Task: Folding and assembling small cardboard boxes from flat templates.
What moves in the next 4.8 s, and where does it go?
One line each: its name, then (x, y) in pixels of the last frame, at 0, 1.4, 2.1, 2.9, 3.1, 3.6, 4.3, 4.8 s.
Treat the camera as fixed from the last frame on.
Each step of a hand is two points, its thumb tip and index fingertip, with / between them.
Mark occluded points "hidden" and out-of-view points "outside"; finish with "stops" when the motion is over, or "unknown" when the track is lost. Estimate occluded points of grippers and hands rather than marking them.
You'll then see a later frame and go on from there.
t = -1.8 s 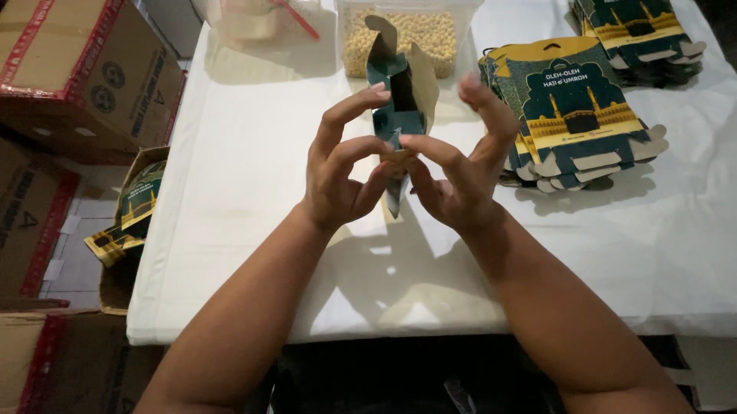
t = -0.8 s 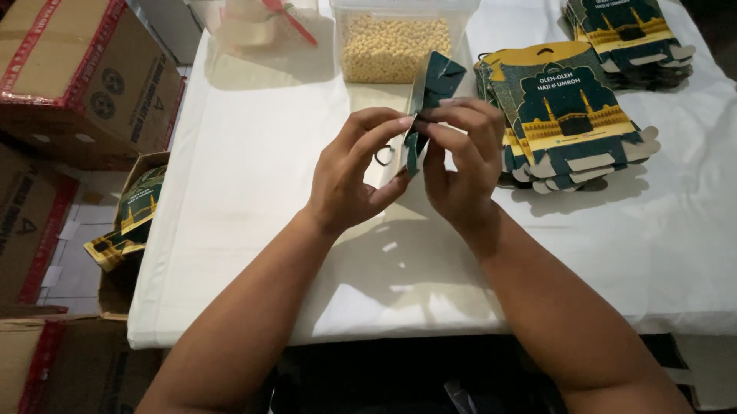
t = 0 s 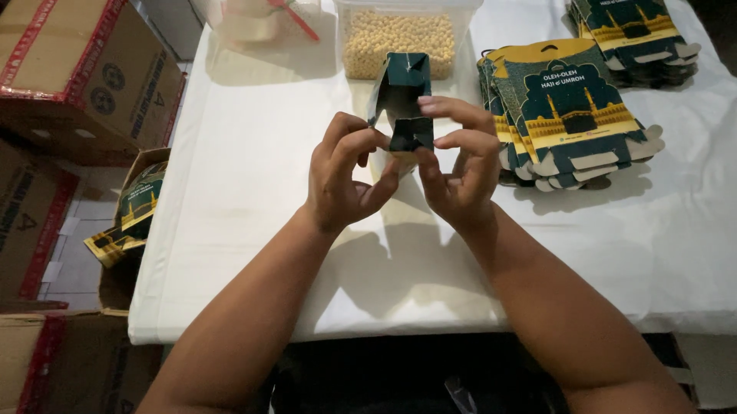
green and yellow printed cardboard gift box: (403, 106) (402, 117) (411, 116) (414, 113) (412, 114) (410, 115) (389, 120) (386, 118)
left hand: (396, 158)/(390, 138) (375, 135)/(361, 114) (402, 151)/(396, 117) (408, 147)/(398, 113) (408, 145)/(400, 116) (406, 144)/(400, 113) (392, 139)/(395, 127) (396, 142)/(394, 132)
right hand: (420, 150)/(436, 144) (462, 149)/(465, 105) (408, 129)/(412, 123) (418, 125)/(405, 120) (419, 127)/(408, 123) (419, 125)/(412, 129) (413, 132)/(402, 107) (412, 129)/(400, 109)

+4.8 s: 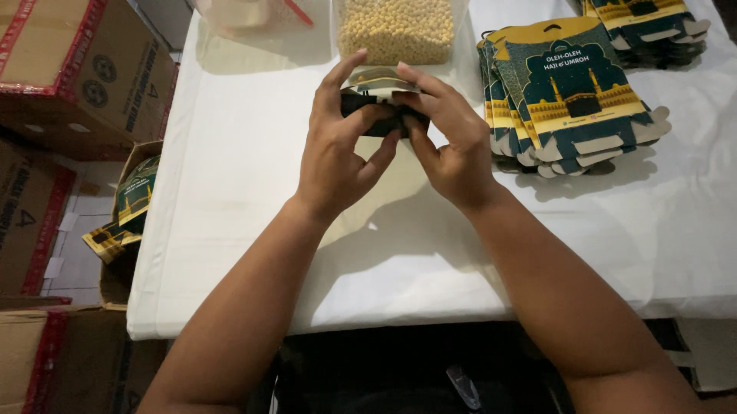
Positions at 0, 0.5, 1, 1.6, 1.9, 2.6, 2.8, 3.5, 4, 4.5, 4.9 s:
green and yellow printed cardboard gift box: (382, 103) (369, 94) (382, 82) (380, 103) (386, 109) (406, 122) (406, 122) (402, 108) (388, 118) (394, 127) (384, 95)
left hand: (394, 129)/(391, 118) (378, 110)/(369, 107) (354, 106)/(336, 82) (349, 115)/(321, 54) (358, 113)/(335, 66) (413, 167)/(405, 104) (420, 165)/(398, 118) (422, 172)/(397, 91) (378, 132)/(362, 93) (388, 163)/(376, 104) (373, 112)/(346, 72)
right hand: (410, 114)/(397, 93) (404, 114)/(404, 91) (422, 108)/(437, 80) (402, 135)/(409, 96) (393, 152)/(414, 112) (434, 126)/(421, 103) (415, 135)/(422, 119) (415, 138)/(424, 95) (393, 137)/(418, 94) (399, 161)/(420, 110) (396, 131)/(443, 57)

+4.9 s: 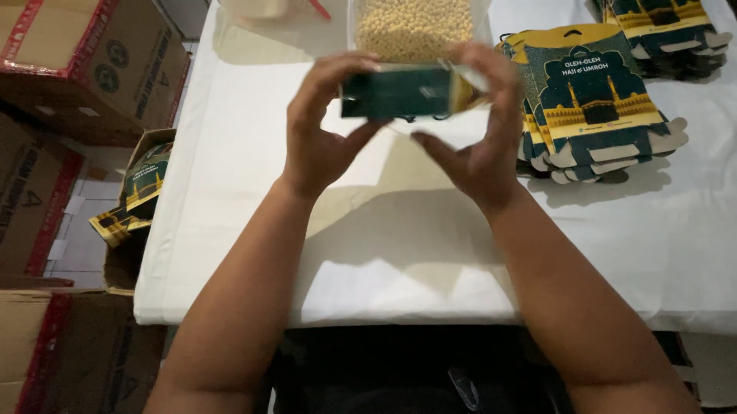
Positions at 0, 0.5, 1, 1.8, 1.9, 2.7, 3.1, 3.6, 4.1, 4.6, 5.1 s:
green and yellow printed cardboard gift box: (405, 93) (436, 46) (399, 93) (407, 109) (406, 110) (398, 111) (396, 107) (395, 118) (403, 122) (400, 122) (397, 116)
left hand: (393, 109)/(369, 68) (383, 97)/(342, 48) (407, 129)/(368, 64) (419, 147)/(378, 52) (420, 150)/(373, 52) (363, 101)/(362, 65) (361, 94)/(358, 78) (373, 101)/(362, 113) (366, 107)/(374, 130) (361, 100)/(377, 108) (399, 165)/(369, 73)
right hand: (415, 130)/(468, 58) (461, 91)/(529, 46) (431, 116)/(445, 60) (453, 131)/(424, 108) (457, 151)/(425, 102) (419, 124)/(445, 98) (420, 121)/(449, 89) (418, 123)/(444, 105) (366, 165)/(379, 106) (450, 109)/(450, 105) (435, 123)/(418, 110)

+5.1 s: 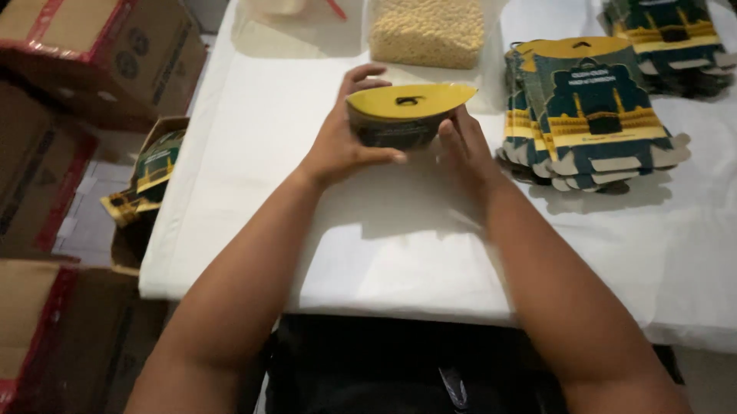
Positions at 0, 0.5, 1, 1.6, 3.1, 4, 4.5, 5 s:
green and yellow printed cardboard gift box: (407, 115) (157, 99) (142, 180) (145, 166) stops
green and yellow printed cardboard gift box: (598, 109) (598, 109) (598, 109) (598, 109) (507, 30) (423, 59) (402, 66) (432, 84)
left hand: (405, 161)/(382, 72) (123, 125)/(70, 101) (117, 182)/(117, 177) (350, 90)/(337, 65) (376, 84)/(395, 95) (402, 112)/(382, 55) (423, 140)/(369, 32) (433, 150)/(381, 40)
right hand: (443, 122)/(427, 110) (417, 125)/(399, 128) (414, 131)/(399, 135) (425, 121)/(411, 129) (580, 49)/(582, 44) (467, 94)/(461, 62) (428, 158)/(412, 80) (457, 111)/(460, 86)

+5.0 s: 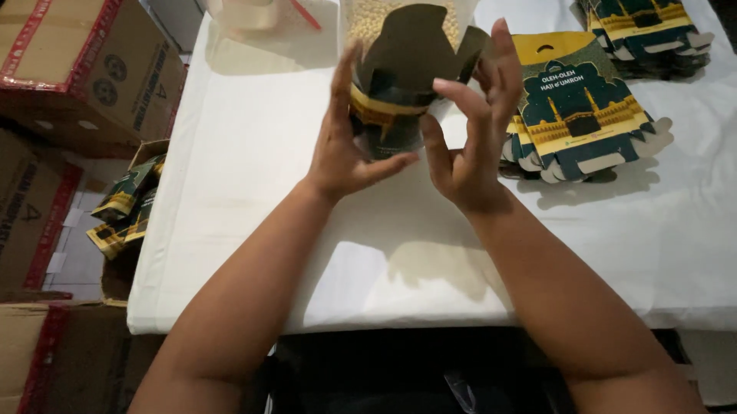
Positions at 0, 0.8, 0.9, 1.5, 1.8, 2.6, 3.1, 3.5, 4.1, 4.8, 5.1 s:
green and yellow printed cardboard gift box: (403, 90) (393, 102) (396, 106) (404, 103) (413, 111) (407, 105) (391, 107) (437, 75) (419, 87) (412, 89) (409, 86)
left hand: (413, 155)/(349, 48) (365, 107)/(359, 88) (367, 103)/(359, 76) (399, 130)/(424, 111) (416, 162)/(424, 125) (396, 143)/(397, 122) (355, 110)/(298, 34) (390, 124)/(387, 88) (416, 148)/(420, 121) (413, 132)/(404, 118) (406, 135)/(392, 122)
right hand: (432, 114)/(433, 89) (429, 128)/(426, 83) (438, 135)/(447, 85) (418, 147)/(447, 117) (433, 168)/(469, 106) (409, 135)/(407, 119) (401, 144)/(434, 115) (457, 106)/(454, 62) (422, 141)/(419, 122) (421, 137)/(449, 122) (406, 129)/(404, 114)

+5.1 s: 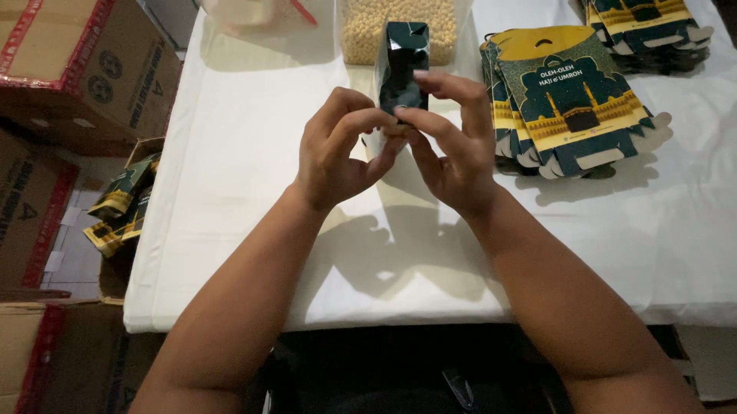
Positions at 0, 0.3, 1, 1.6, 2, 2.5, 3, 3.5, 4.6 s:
green and yellow printed cardboard gift box: (404, 80) (407, 77) (410, 90) (409, 95) (411, 104) (387, 102) (390, 105) (389, 104) (385, 79)
left hand: (402, 131)/(387, 117) (399, 133)/(373, 90) (390, 115)/(384, 99) (412, 129)/(402, 102) (406, 125)/(394, 100) (386, 119)/(395, 106) (393, 128)/(406, 114) (392, 132)/(399, 118) (370, 101)/(344, 71)
right hand: (402, 124)/(400, 109) (396, 142)/(389, 112) (411, 117)/(419, 82) (411, 112)/(415, 90) (415, 113)/(414, 113) (415, 126)/(402, 87) (415, 117)/(403, 99) (410, 115)/(405, 103) (427, 100)/(435, 76)

